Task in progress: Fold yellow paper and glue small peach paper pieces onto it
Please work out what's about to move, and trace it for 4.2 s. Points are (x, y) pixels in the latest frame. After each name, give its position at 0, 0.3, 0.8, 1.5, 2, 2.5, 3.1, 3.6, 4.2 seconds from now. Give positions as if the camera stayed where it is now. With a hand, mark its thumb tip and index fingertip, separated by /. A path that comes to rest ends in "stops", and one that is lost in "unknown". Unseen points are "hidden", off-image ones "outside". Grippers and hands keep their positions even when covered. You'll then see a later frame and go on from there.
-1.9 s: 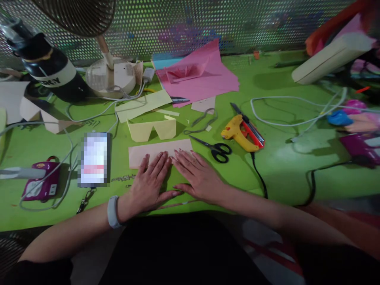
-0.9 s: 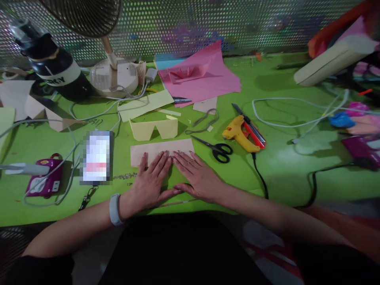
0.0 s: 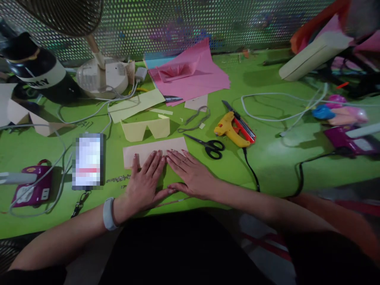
peach origami paper sunglasses: hidden hidden hidden (108, 217) (93, 220) (138, 156) (146, 116) (139, 121) (142, 125)
left hand: (174, 189)/(169, 156) (174, 189)/(169, 156) (173, 193)/(166, 160) (141, 164)/(138, 166) (140, 163)/(139, 165) (144, 169)/(142, 162) (137, 152)/(124, 129) (124, 134)/(125, 132) (122, 137)/(122, 129)
right hand: (168, 187)/(166, 159) (169, 187)/(166, 159) (170, 188)/(166, 159) (169, 187)/(166, 158) (98, 244)/(111, 191) (149, 136)/(150, 137) (172, 117)/(172, 107) (172, 119)/(173, 98) (167, 123)/(166, 123)

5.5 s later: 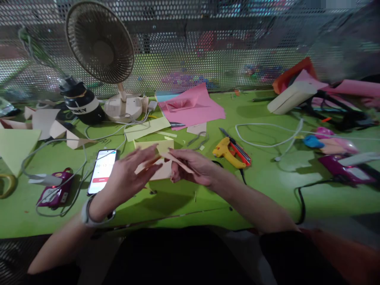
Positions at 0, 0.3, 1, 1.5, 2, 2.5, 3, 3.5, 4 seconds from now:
peach origami paper sunglasses: (163, 159) (152, 173) (160, 173) (170, 177) (155, 147) stops
left hand: (158, 168)/(156, 152) (159, 157)/(157, 164) (164, 167)/(164, 169) (167, 176)/(168, 176) (147, 150)/(149, 150) (144, 149)/(142, 141) (138, 145)/(140, 141) (133, 143)/(137, 139) (145, 149)/(145, 154)
right hand: (169, 149)/(169, 161) (173, 157)/(168, 147) (168, 150)/(171, 160) (168, 149)/(176, 160) (185, 134)/(169, 151) (173, 151)/(171, 147) (172, 151)/(172, 143) (177, 141)/(175, 143) (176, 141)/(174, 143)

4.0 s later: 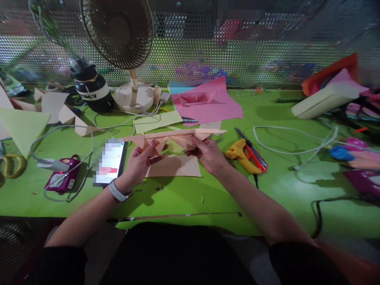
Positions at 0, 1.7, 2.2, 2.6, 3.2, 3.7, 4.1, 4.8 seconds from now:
peach origami paper sunglasses: (168, 141) (173, 168) (177, 166) (182, 169) (188, 183) stops
right hand: (190, 137)/(186, 139) (191, 163)/(191, 155) (190, 166)/(188, 158) (195, 174)/(188, 173) (197, 188)/(193, 187) (196, 181)/(196, 184) stops

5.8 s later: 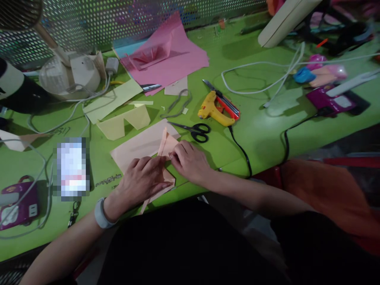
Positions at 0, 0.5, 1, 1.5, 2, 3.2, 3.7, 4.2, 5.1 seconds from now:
peach origami paper sunglasses: (164, 161) (164, 161) (163, 162) (164, 163) (164, 162) (154, 137) (116, 148) (94, 138) (131, 140)
left hand: (171, 187)/(167, 161) (171, 188)/(165, 164) (172, 187)/(165, 162) (171, 187)/(166, 162) (170, 187)/(165, 165) (135, 194)/(136, 191) (119, 145)/(121, 154) (99, 145)/(106, 147) (133, 147)/(137, 156)
right hand: (171, 154)/(174, 155) (176, 153)/(169, 148) (172, 159)/(177, 156) (174, 158)/(178, 158) (169, 186)/(163, 156) (173, 119)/(177, 118) (138, 145)/(145, 132) (129, 145)/(131, 137) (127, 142)/(137, 143)

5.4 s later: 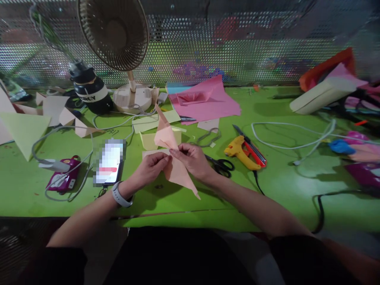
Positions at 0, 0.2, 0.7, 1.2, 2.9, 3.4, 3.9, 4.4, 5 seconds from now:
peach origami paper sunglasses: (173, 152) (177, 152) (176, 154) (179, 146) hidden hidden (45, 130) (45, 130) hidden
pale peach rectangular paper strip: (161, 157) (161, 157) (161, 157) (161, 157) (161, 157) (161, 157) (161, 157) (171, 157) (171, 163)
left hand: (172, 157)/(167, 169) (170, 160)/(168, 172) (177, 165)/(174, 171) (165, 162)/(166, 168) unknown
right hand: (170, 152)/(174, 157) (174, 150)/(178, 154) (173, 152)/(178, 158) (180, 144)/(184, 149) (176, 148)/(174, 156) (173, 152)/(172, 159) (190, 134)/(188, 143) (183, 167)/(180, 160) (186, 172)/(185, 172)

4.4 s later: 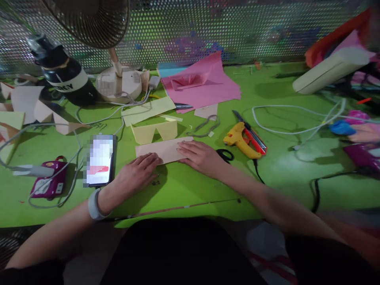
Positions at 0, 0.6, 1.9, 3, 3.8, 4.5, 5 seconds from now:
left hand: (157, 176)/(162, 162) (153, 170)/(158, 166) (159, 179)/(169, 168) (148, 191)/(146, 174) (181, 207)/(173, 164) (155, 208)/(146, 168) (148, 212)/(142, 172)
right hand: (180, 161)/(175, 153) (183, 167)/(181, 167) (184, 164)/(192, 164) (180, 197)/(171, 171) (183, 198)/(175, 167) (199, 193)/(197, 162) (198, 186)/(195, 157)

